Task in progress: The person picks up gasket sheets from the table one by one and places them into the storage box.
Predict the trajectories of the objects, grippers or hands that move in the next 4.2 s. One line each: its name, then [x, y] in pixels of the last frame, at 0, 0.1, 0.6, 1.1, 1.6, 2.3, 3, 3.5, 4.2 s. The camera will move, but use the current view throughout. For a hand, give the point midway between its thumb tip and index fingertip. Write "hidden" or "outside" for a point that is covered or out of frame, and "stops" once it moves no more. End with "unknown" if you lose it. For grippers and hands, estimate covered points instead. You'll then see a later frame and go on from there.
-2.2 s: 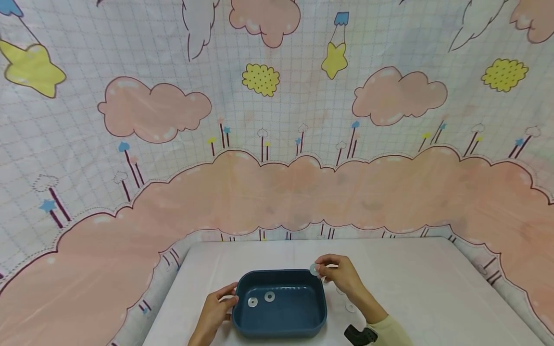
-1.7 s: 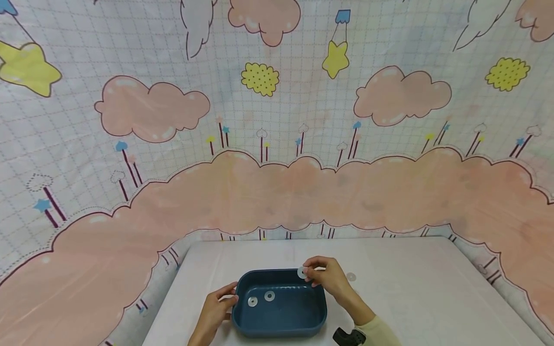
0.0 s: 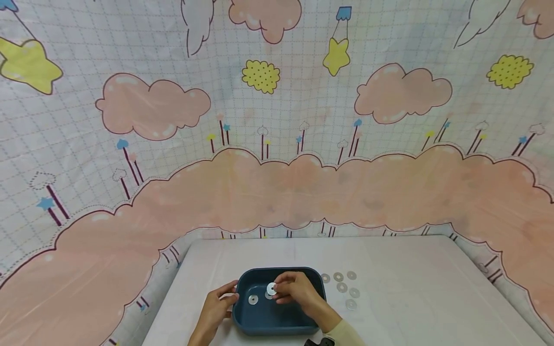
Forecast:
silver ring gasket: [272, 288] [270, 290] [263, 296] [262, 303] [255, 313] stops
right hand: [267, 285] [265, 286] [258, 292] [257, 300] [259, 301] [270, 288] [291, 277] [305, 274] [325, 270]

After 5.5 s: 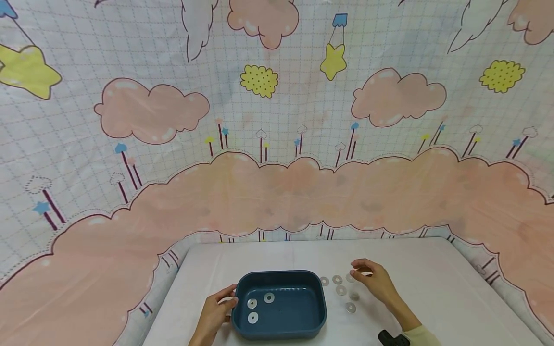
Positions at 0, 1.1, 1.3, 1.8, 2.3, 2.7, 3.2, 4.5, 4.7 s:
silver ring gasket: [351, 278] [351, 278] [351, 278] [351, 278] [351, 278] [353, 278] [357, 277] [343, 267] [340, 267]
right hand: [345, 268] [346, 272] [345, 273] [346, 276] [346, 277] [350, 277] [353, 272] [338, 262] [335, 262]

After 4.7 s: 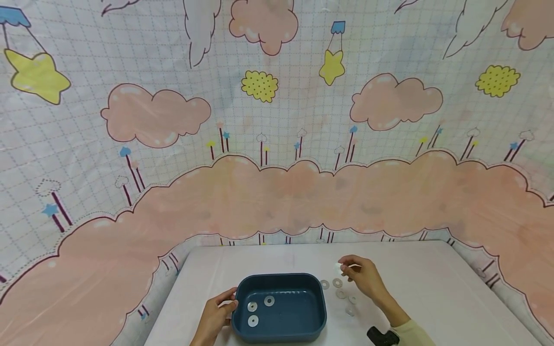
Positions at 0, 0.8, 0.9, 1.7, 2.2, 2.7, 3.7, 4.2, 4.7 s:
silver ring gasket: [339, 268] [321, 261] [319, 261] [294, 275] [284, 283] [277, 288] [271, 304] [272, 310] [271, 310]
right hand: [335, 265] [317, 258] [315, 258] [290, 271] [279, 278] [273, 285] [267, 302] [269, 300] [274, 293]

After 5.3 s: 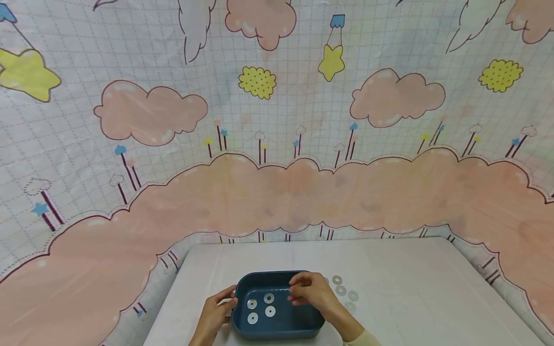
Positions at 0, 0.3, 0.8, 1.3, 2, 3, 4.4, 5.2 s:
right hand: [283, 286] [289, 283] [305, 277] [321, 273] [334, 267] [336, 268] [332, 278] [335, 278]

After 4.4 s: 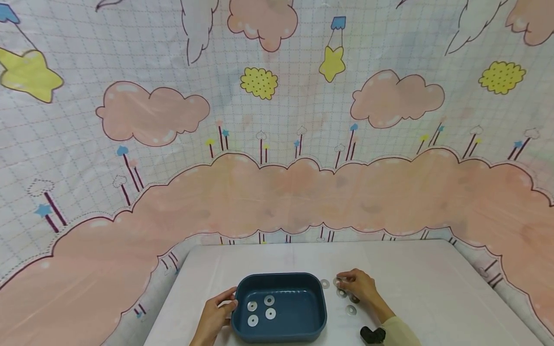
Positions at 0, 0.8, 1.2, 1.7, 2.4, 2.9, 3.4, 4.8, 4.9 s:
silver ring gasket: [338, 282] [340, 281] [343, 280] [345, 276] [340, 273] [333, 273] [322, 276] [290, 282] [289, 283]
right hand: [332, 280] [335, 279] [339, 276] [340, 273] [335, 269] [329, 268] [319, 271] [286, 278] [285, 279]

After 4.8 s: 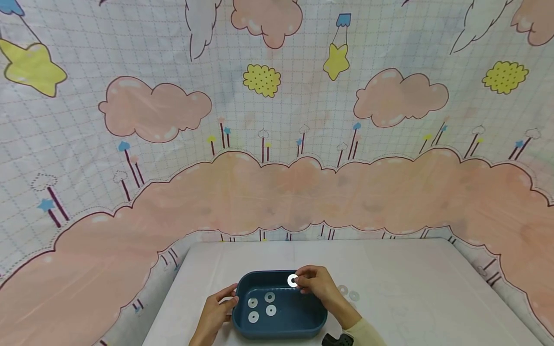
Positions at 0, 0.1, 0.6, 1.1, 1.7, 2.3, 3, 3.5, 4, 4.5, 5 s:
silver ring gasket: [293, 281] [292, 281] [286, 286] [286, 291] [290, 295] stops
right hand: [289, 277] [287, 278] [282, 282] [281, 289] [284, 285] [293, 280] [314, 273] [328, 270] [339, 271] [347, 278] [350, 283]

